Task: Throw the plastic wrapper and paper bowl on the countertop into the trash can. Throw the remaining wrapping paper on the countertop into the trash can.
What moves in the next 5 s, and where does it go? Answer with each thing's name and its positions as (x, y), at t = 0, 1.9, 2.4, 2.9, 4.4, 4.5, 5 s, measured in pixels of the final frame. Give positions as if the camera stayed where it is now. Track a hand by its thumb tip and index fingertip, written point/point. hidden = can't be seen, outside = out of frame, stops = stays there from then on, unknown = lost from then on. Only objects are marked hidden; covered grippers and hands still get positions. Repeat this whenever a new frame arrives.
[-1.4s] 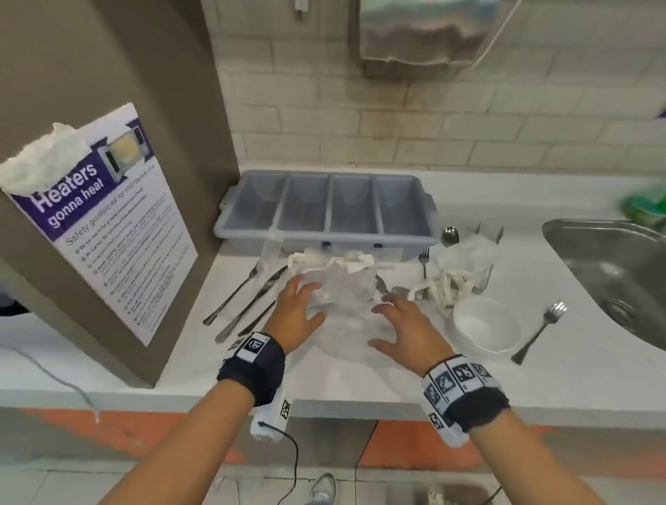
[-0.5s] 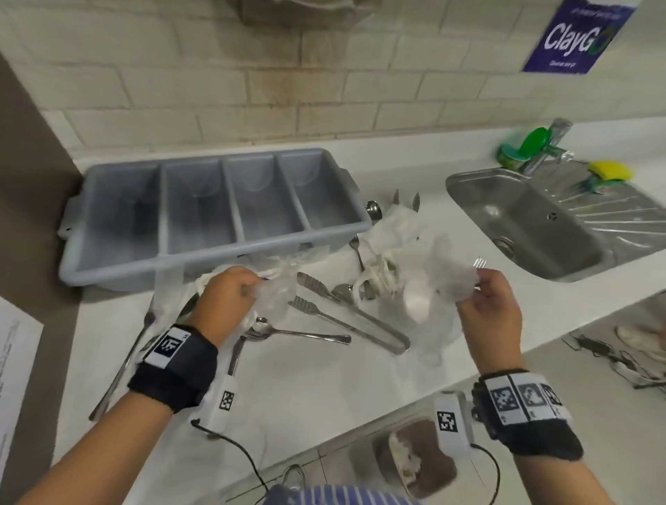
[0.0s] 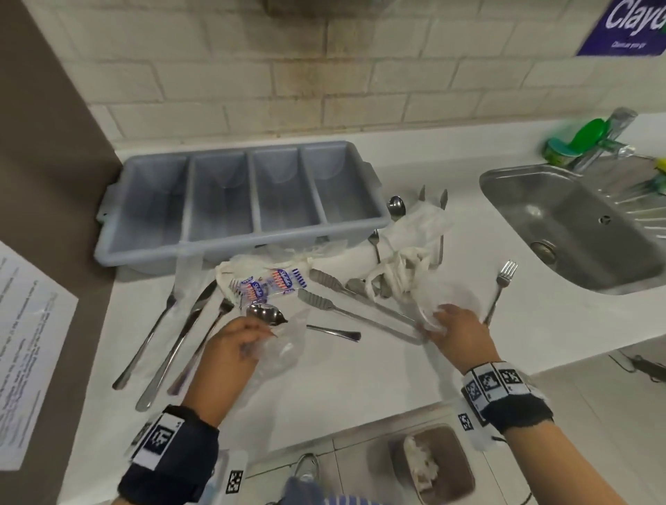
translucent plastic sheet: (442, 312) hidden (439, 472) stops
white paper bowl: (447, 300) hidden (436, 454) (436, 454) hidden hidden hidden
printed snack wrapper with paper strip: (268, 280) (268, 280) (268, 280) (268, 280) (274, 249) (273, 242) (251, 311)
crumpled white paper: (409, 250) (409, 250) (409, 250) (409, 250) (413, 230) stops

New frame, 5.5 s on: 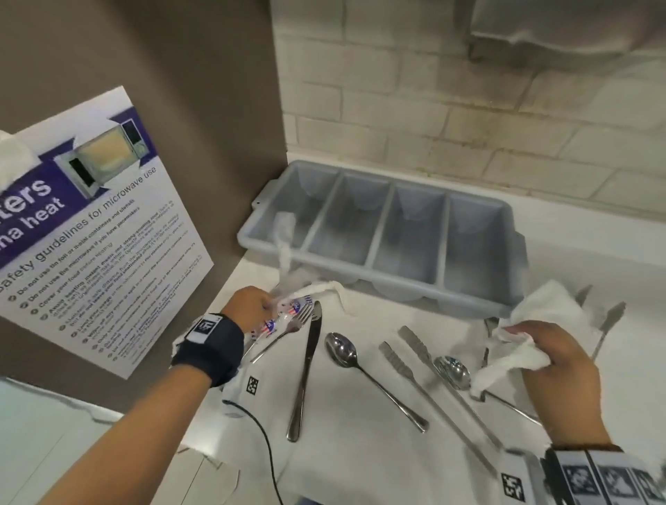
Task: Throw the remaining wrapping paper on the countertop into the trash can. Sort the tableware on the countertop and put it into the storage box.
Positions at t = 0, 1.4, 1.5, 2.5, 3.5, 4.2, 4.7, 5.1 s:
printed snack wrapper with paper strip: (291, 308) outside outside outside outside hidden hidden hidden
crumpled white paper: (533, 331) outside outside outside outside hidden hidden hidden
narrow clear plastic sleeve: (284, 245) outside outside hidden hidden hidden hidden hidden
large metal tongs: (442, 401) (442, 401) (442, 401) (442, 401) (442, 401) (442, 401) (430, 386) (493, 246)
left hand: (272, 310)/(274, 315) outside outside outside unknown
right hand: (521, 355)/(502, 334) outside outside outside unknown

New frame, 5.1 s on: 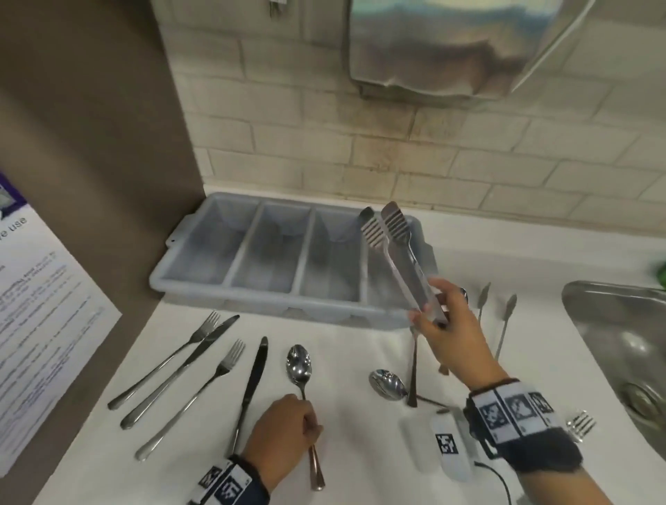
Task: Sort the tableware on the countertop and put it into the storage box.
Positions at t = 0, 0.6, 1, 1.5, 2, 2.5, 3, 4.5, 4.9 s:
large metal tongs: (401, 260) (390, 262) (386, 267) stops
metal spoon: (304, 401) (311, 386) (313, 253) (335, 260) (328, 261) stops
metal spoon: (408, 394) (408, 394) (407, 394) (405, 399) (353, 258) (337, 256) stops
metal table knife: (250, 394) (250, 394) (250, 394) (246, 402) (242, 409) (254, 402) (289, 368) (234, 247) (231, 248)
metal fork: (414, 367) (414, 367) (414, 367) (414, 367) (415, 365) (415, 365) (416, 364) (278, 260) (279, 261)
left hand: (326, 423)/(314, 435) (301, 420)/(311, 425) (309, 279)/(314, 270) (337, 276)/(336, 274) (259, 386)/(252, 383) (247, 424)/(234, 429) (262, 395)/(269, 400) (220, 264)/(224, 259) (220, 265)/(231, 254)
right hand: (409, 314)/(420, 282) (380, 292)/(390, 273) (433, 414)/(427, 397) (440, 461)/(442, 445) (365, 291)/(355, 270) (330, 277)/(324, 269) (410, 382)/(425, 379) (270, 281)/(261, 274) (421, 325)/(406, 313)

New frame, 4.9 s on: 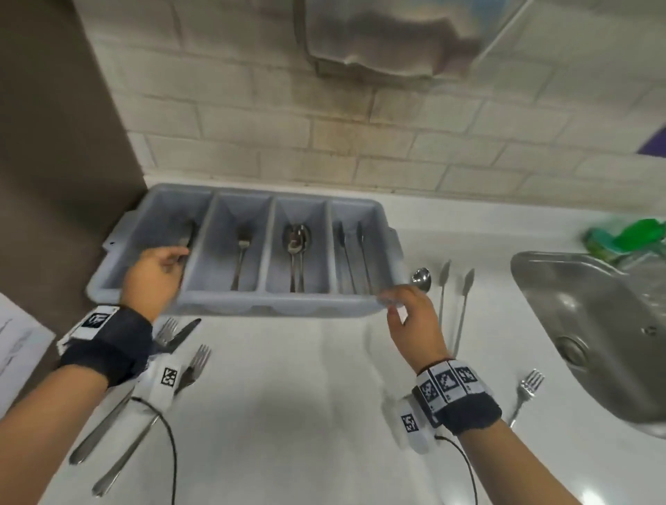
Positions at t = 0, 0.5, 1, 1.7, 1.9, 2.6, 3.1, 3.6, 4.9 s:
small metal tongs: (454, 304) (453, 301) (412, 283) (351, 256) stops
metal spoon: (420, 282) (420, 282) (420, 282) (420, 282) (423, 296) (433, 348) (357, 240) (292, 247) (296, 254)
metal table knife: (135, 390) (135, 390) (135, 390) (135, 390) (135, 390) (156, 362) (146, 345) (102, 316) (178, 256)
right hand: (393, 309)/(378, 299) (431, 329)/(459, 316) unknown

